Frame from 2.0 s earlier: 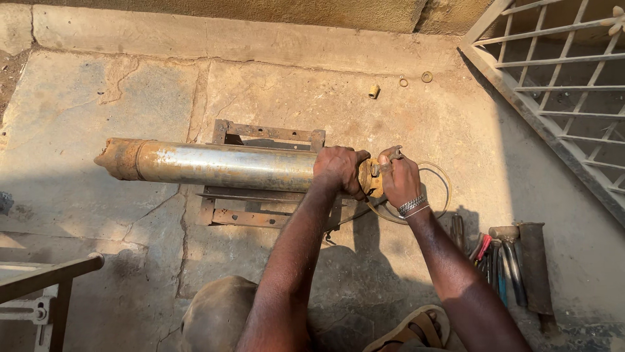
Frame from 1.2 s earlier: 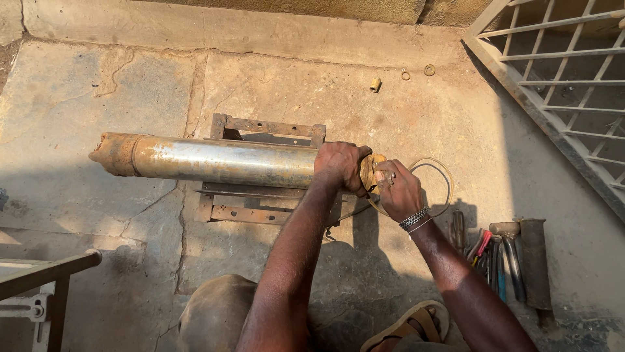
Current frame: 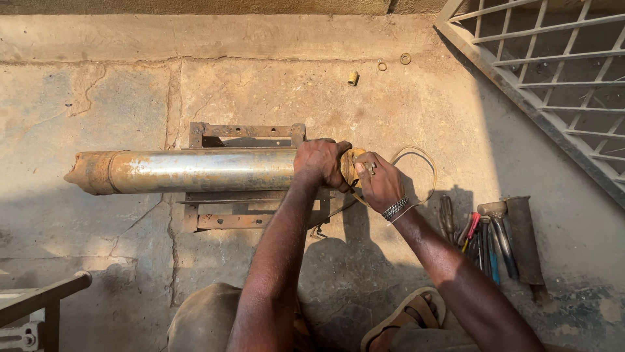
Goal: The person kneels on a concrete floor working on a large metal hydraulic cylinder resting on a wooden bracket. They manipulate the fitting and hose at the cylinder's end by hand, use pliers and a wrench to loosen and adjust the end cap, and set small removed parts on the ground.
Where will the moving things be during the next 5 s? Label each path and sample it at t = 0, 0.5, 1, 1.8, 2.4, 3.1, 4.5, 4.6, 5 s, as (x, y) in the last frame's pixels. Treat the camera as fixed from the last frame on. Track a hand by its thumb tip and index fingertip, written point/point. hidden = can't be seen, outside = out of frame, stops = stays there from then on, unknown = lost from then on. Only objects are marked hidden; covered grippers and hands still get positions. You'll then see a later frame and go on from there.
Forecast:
small open-ended wrench: (369, 168) (365, 152) (368, 148) (373, 146) (363, 134) (364, 133) (373, 177) (384, 149) (363, 170)
right hand: (361, 153)/(363, 156) (355, 148)/(360, 154) (356, 146)/(362, 152) (366, 145)/(365, 152) (355, 125)/(360, 140) (359, 122)/(361, 137) (365, 163)/(365, 165) (375, 144)/(372, 153) (358, 160)/(361, 162)

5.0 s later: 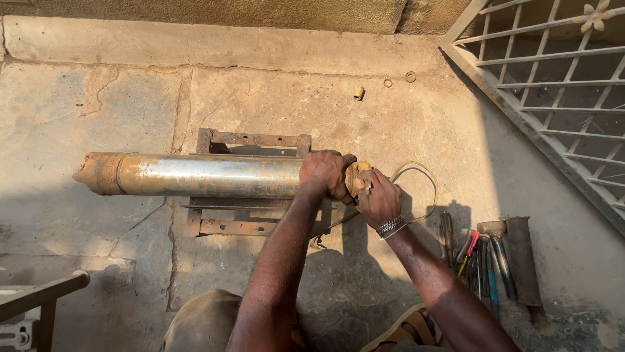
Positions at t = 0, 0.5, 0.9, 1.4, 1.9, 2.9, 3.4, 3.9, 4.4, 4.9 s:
small open-ended wrench: (366, 184) (370, 173) (373, 156) (387, 150) (366, 164) (365, 145) (373, 160) (365, 147) (386, 144) (391, 152)
right hand: (362, 174)/(365, 176) (363, 164)/(369, 175) (367, 155)/(367, 162) (377, 150)/(372, 158) (357, 160)/(364, 168) (359, 143)/(364, 155) (364, 159)/(367, 165) (361, 142)/(363, 157) (378, 144)/(374, 156) (380, 150)/(375, 162)

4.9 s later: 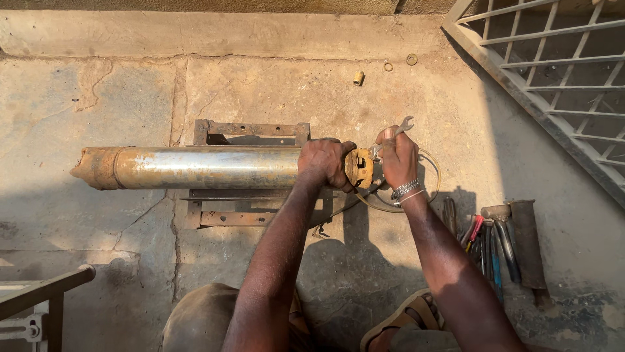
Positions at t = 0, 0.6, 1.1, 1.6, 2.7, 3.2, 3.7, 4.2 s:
rusty steel cylinder with end fitting and cable: (223, 167) (223, 168) (225, 166) (234, 161) (233, 168) (226, 166) stops
small open-ended wrench: (392, 137) (374, 142) (388, 133) (386, 133) (379, 138) (372, 140) stops
left hand: (349, 192)/(349, 151) (348, 193)/(349, 151) (363, 167)/(356, 144) (365, 163)/(359, 142) (362, 169)/(354, 149) (353, 170)/(352, 161) (355, 164)/(349, 154) (355, 167)/(353, 162)
right hand: (380, 135)/(375, 148) (368, 140)/(368, 148) (390, 130)/(384, 133) (379, 119)/(370, 128) (375, 124)/(367, 130) (371, 131)/(363, 134) (371, 130)/(362, 132) (371, 135)/(363, 136)

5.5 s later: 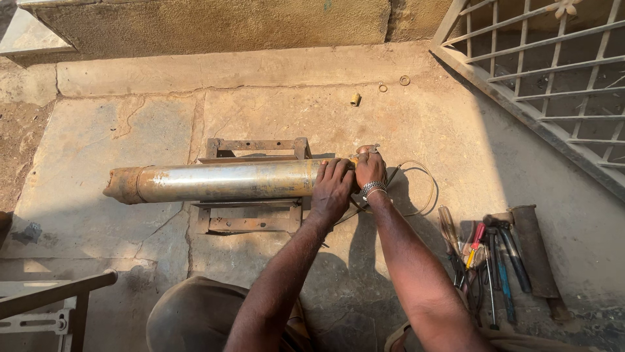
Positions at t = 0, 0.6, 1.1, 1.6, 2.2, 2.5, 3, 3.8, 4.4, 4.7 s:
rusty steel cylinder with end fitting and cable: (232, 181) (233, 182) (232, 178) (232, 178) (230, 180) (231, 180) (227, 185) (232, 182) (247, 187) (282, 179)
small open-ended wrench: (367, 150) (376, 153) (373, 151) (361, 144) (359, 148) (354, 152) stops
left hand: (351, 185)/(349, 166) (328, 183)/(339, 154) (336, 190)/(341, 168) (339, 186)/(342, 152) (340, 186)/(344, 156) (340, 186)/(345, 155) (341, 185)/(347, 153) (352, 181)/(352, 151) (353, 194)/(347, 162) (350, 174)/(337, 170)
right hand: (364, 146)/(359, 151) (380, 142)/(368, 143) (374, 147)/(372, 151) (356, 143)/(359, 152) (356, 146)/(360, 154) (364, 135)/(356, 131) (363, 133)/(365, 145) (353, 131)/(354, 137) (504, 196)/(505, 190) (514, 280)/(513, 277)

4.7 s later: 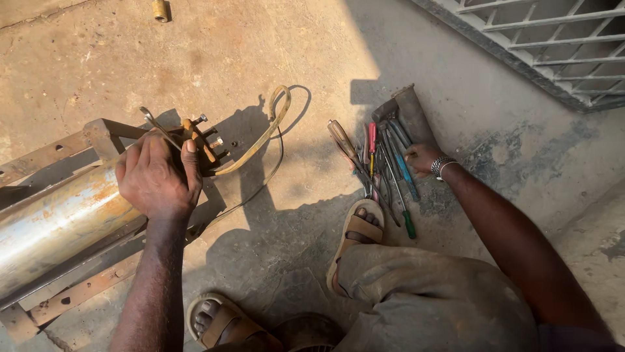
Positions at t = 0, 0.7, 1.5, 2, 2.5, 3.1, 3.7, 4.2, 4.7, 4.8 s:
rusty steel cylinder with end fitting and cable: (83, 205) (68, 218) (14, 239) (6, 240) (2, 246) (4, 250) (1, 251) (1, 252) outside (1, 242)
steel chisel with blue band: (403, 166) (400, 164) (150, 114) (144, 55) (141, 15) (161, 110) (188, 190) (204, 150) (310, 120) (303, 140)
left hand: (192, 143)/(170, 143) (186, 144)/(168, 147) (196, 130)/(181, 127) (196, 132)/(181, 123) (202, 139)/(190, 131) (214, 154)/(204, 142) (225, 160)/(214, 156) (226, 160)/(218, 159) (228, 155)/(220, 151) (227, 153)/(220, 149)
right hand: (404, 156)/(402, 152) (397, 175)/(402, 166) (198, 90)/(177, 84) (194, 62)/(173, 50) (196, 60)/(175, 43) (211, 99)/(184, 94) (229, 130)/(197, 119) (254, 169)/(229, 154) (307, 120)/(311, 124) (303, 136)/(312, 133)

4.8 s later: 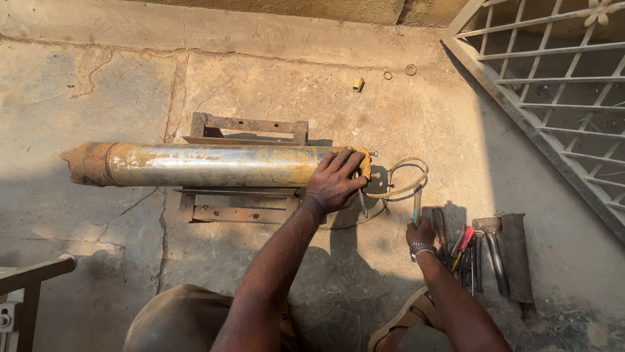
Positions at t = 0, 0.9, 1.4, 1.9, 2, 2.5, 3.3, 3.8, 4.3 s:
small open-ended wrench: (362, 202) (386, 159) (364, 143) (364, 145) (359, 182) (374, 142) stops
steel chisel with blue band: (417, 210) (403, 237) stops
left hand: (363, 188)/(361, 183) (338, 191)/(348, 149) (338, 191)/(349, 151) (335, 177)/(351, 141) stops
right hand: (411, 210)/(418, 212) (391, 148)/(382, 157) (359, 134)/(362, 144) (355, 145)/(360, 150) (349, 169)/(356, 169) (376, 123)/(371, 139) (372, 131)/(367, 145) (375, 131)/(373, 145) (379, 133)/(373, 149)

